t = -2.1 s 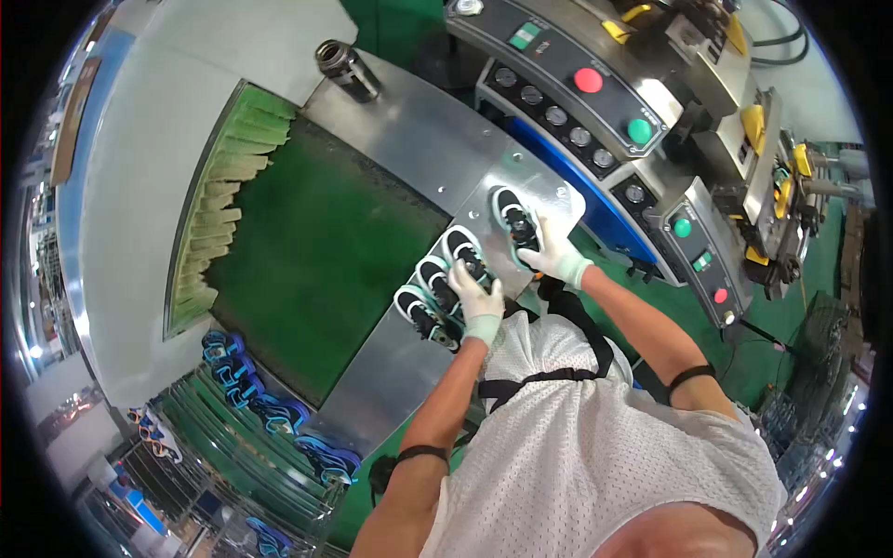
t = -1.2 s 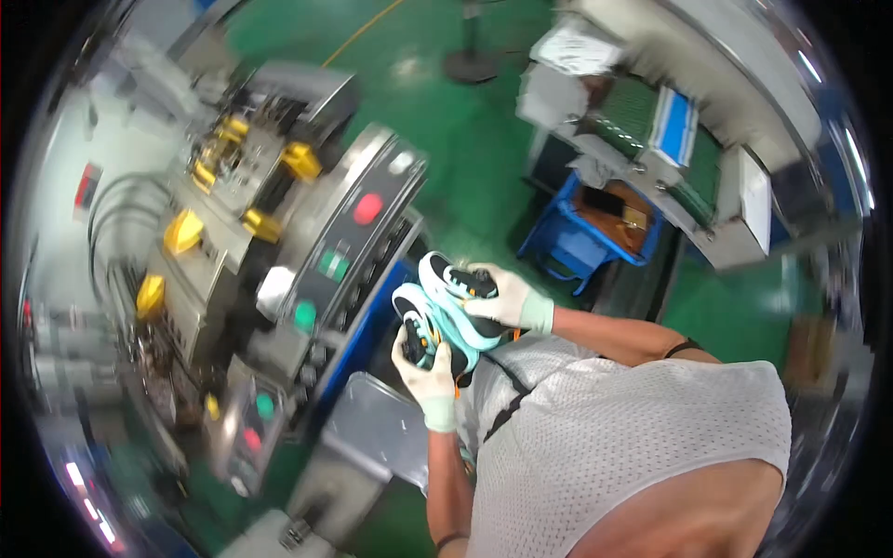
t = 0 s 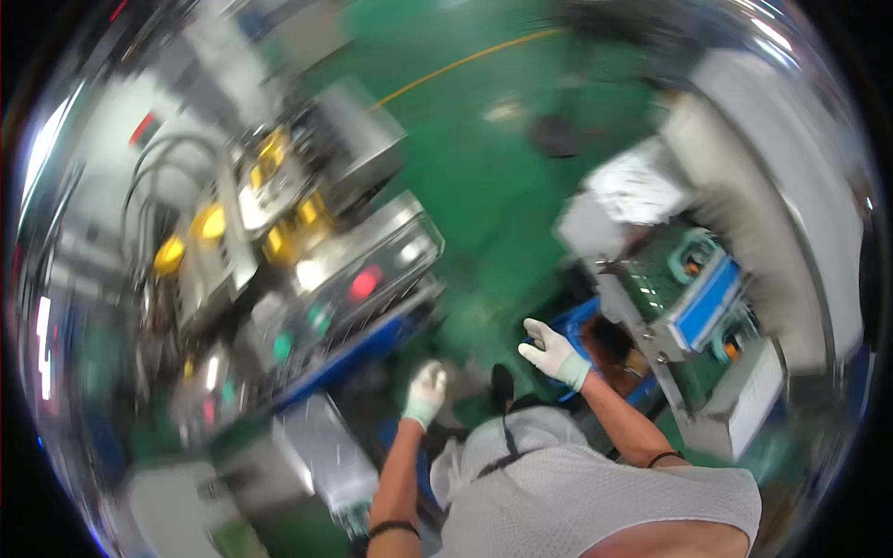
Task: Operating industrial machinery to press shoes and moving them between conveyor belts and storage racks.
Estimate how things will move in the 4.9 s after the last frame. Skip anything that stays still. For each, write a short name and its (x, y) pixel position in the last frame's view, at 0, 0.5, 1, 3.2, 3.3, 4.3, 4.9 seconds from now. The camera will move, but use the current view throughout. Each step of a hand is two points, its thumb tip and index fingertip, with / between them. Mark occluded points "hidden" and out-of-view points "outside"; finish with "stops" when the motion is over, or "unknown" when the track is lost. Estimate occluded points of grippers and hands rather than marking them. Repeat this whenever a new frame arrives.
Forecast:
black and mint sneaker: hidden hidden outside (219, 298) (218, 301) (194, 288) (165, 303)
black and mint sneaker: hidden hidden hidden (183, 309) (179, 311) (342, 486) (346, 479)
left hand: (441, 372)/(438, 367) (342, 541)/(339, 542) (271, 546)/(261, 549) (187, 300)/(175, 299) (183, 300)/(172, 300) (355, 477)/(351, 495) (350, 465)/(349, 483)
right hand: (522, 349)/(526, 323) (367, 437)/(363, 420) (316, 468)/(296, 453) (234, 323)/(234, 303) (232, 323)/(234, 306) (193, 293)/(199, 283) (167, 354)/(159, 323)

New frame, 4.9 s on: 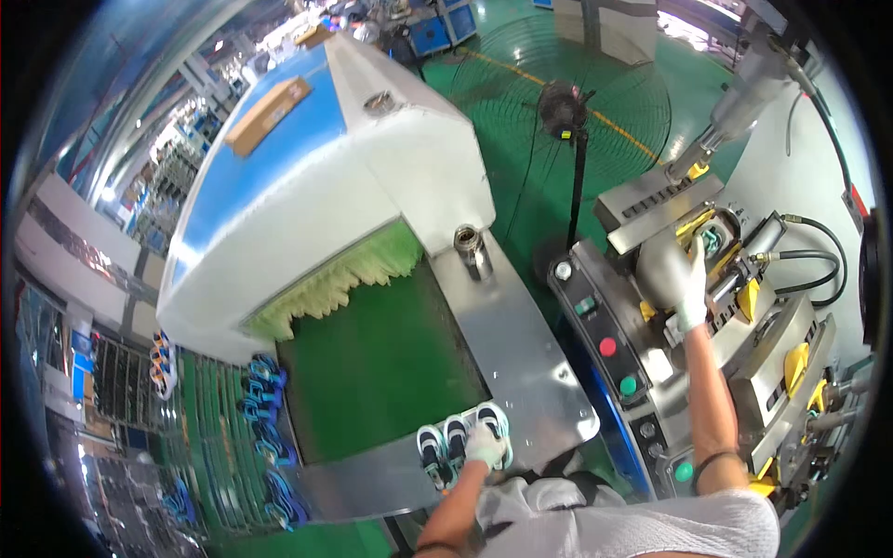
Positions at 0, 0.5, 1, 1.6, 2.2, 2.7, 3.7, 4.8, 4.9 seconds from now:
black and mint sneaker: (791, 425) (791, 425) (791, 425) (791, 425) (791, 425) (791, 425) (733, 452) (404, 470) (404, 470)
black and mint sneaker: hidden hidden hidden (357, 315) (414, 412) outside (799, 467) (767, 439) (767, 439)
left hand: (508, 438)/(483, 425) (432, 363)/(432, 358) (326, 305)/(323, 303) (356, 323)/(354, 322) (419, 387)/(420, 391) (701, 494)/(727, 475) (716, 454)/(730, 418) (407, 468)/(390, 448) (416, 467)/(402, 445)
right hand: (670, 254)/(696, 237) (600, 401)/(621, 372) (429, 364)/(434, 335) (413, 363)/(417, 340) (429, 436)/(458, 413) (633, 545)/(633, 527) (780, 459)/(775, 456) (636, 461)/(667, 426) (619, 460)/(649, 425)

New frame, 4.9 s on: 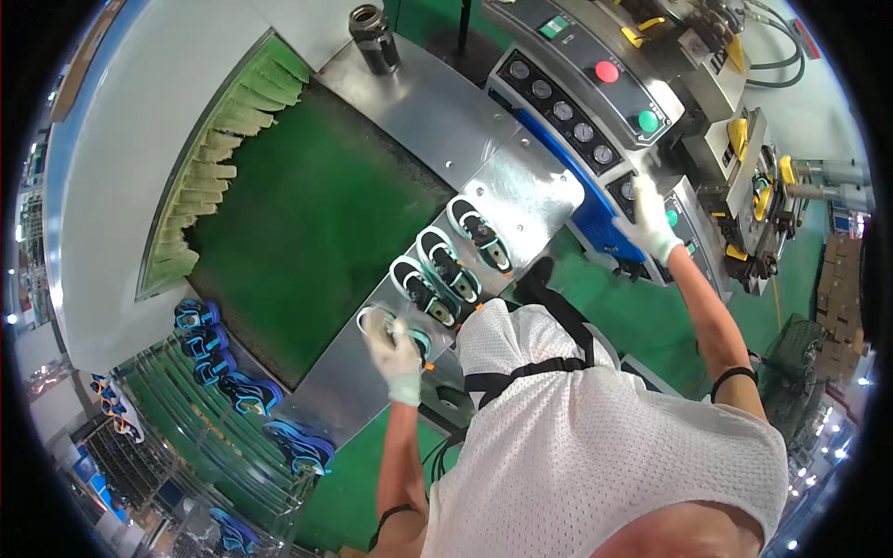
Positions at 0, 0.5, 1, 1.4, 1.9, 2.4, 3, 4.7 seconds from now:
black and mint sneaker: (448, 264) (435, 247) (628, 299) (687, 445) (677, 461) (681, 484) stops
black and mint sneaker: (480, 233) (462, 224) (640, 326) (644, 497) (646, 512) hidden hidden hidden
left hand: (409, 323)/(378, 307) (463, 263)/(432, 240) (621, 319)/(632, 284) (684, 454)/(706, 444) (678, 472)/(692, 464) (347, 198)/(338, 190) (280, 167)/(270, 156) (640, 20)/(639, 4)
right hand: (617, 224)/(634, 180) (468, 240)/(480, 214) (645, 338)/(658, 336) (651, 501)/(645, 512) (660, 513)/(657, 525) (618, 318)/(628, 299) (474, 190)/(480, 161) (742, 194)/(707, 162)

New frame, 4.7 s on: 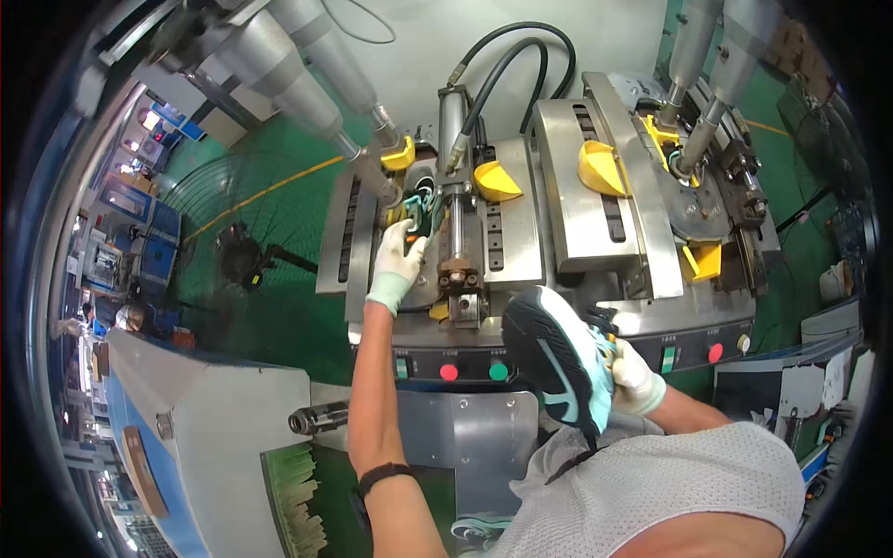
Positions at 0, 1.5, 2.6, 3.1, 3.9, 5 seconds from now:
black and mint sneaker: (417, 212) (484, 490) (468, 493) hidden hidden hidden
black and mint sneaker: (484, 555) (484, 555) (470, 548) (492, 541) outside outside
black and mint sneaker: (562, 360) (458, 170) hidden hidden hidden hidden
left hand: (422, 241)/(408, 220) (505, 483)/(497, 499) (613, 546)/(615, 545) (661, 521)/(663, 515) (677, 521)/(677, 517) unknown
right hand: (610, 369)/(569, 344) (433, 173)/(437, 173) (477, 547)/(448, 541) (490, 535)/(478, 542) outside outside

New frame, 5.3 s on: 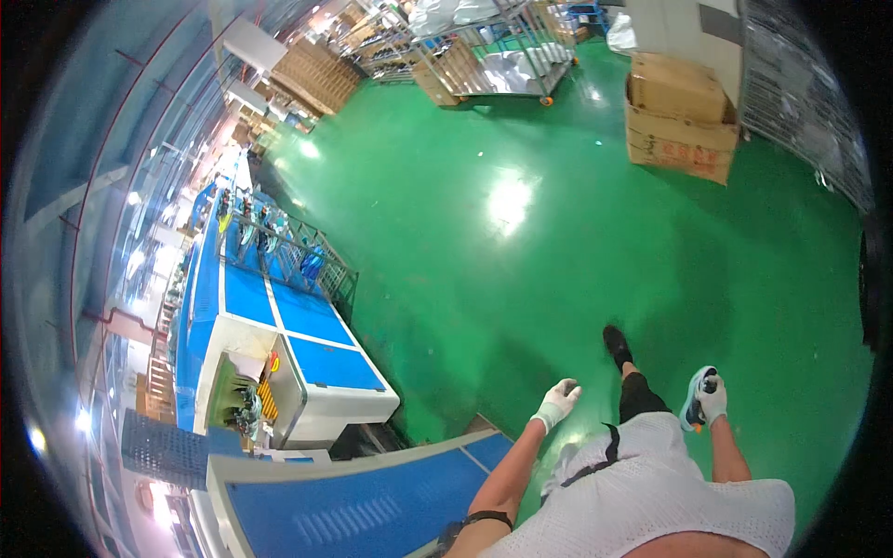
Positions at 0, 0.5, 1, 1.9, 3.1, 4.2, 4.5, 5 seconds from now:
black and mint sneaker: (699, 398) (623, 253) (534, 186) (412, 138) (334, 146) (296, 147) (284, 152) (266, 160)
left hand: (579, 388)/(573, 382) (502, 385)/(504, 394) (415, 231)/(416, 238) (379, 204)/(382, 212) (314, 187)/(316, 190) (282, 173)/(283, 176) (277, 161)/(278, 163) (264, 159)/(266, 163)
right hand: (699, 395)/(707, 380) (617, 251)/(619, 239) (527, 184)/(530, 176) (407, 137)/(410, 133) (331, 146)/(333, 143) (294, 146)/(297, 145) (282, 150)/(284, 149) (265, 158)/(267, 158)

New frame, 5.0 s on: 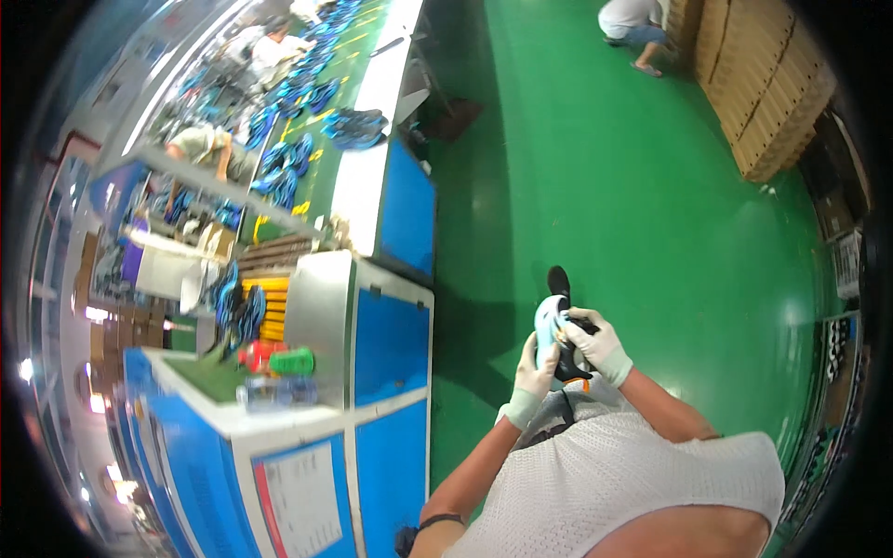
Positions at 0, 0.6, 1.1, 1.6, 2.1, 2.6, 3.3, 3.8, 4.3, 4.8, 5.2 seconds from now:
black and mint sneaker: (558, 339) (480, 143) (408, 73) (372, 73) (356, 81) (345, 70) (334, 72) (339, 75) (340, 76) (337, 76) (334, 82)
left hand: (553, 346)/(538, 333) (463, 152)/(478, 155) (376, 86)/(407, 83) (343, 116)/(352, 122) (356, 93)/(359, 102) (359, 96)/(361, 103) (358, 95)/(363, 104) (360, 97)/(364, 107) (366, 106)/(370, 116) (367, 115)/(370, 125) (366, 105)/(363, 110)
right hand: (565, 328)/(567, 317) (481, 129)/(459, 113) (416, 72)/(413, 69) (376, 69)/(377, 75) (355, 79)/(358, 85) (340, 77)/(345, 71) (335, 75)/(338, 67) (333, 72)/(343, 72) (341, 72)/(345, 71) (336, 70)/(340, 73) (332, 76)/(337, 75)

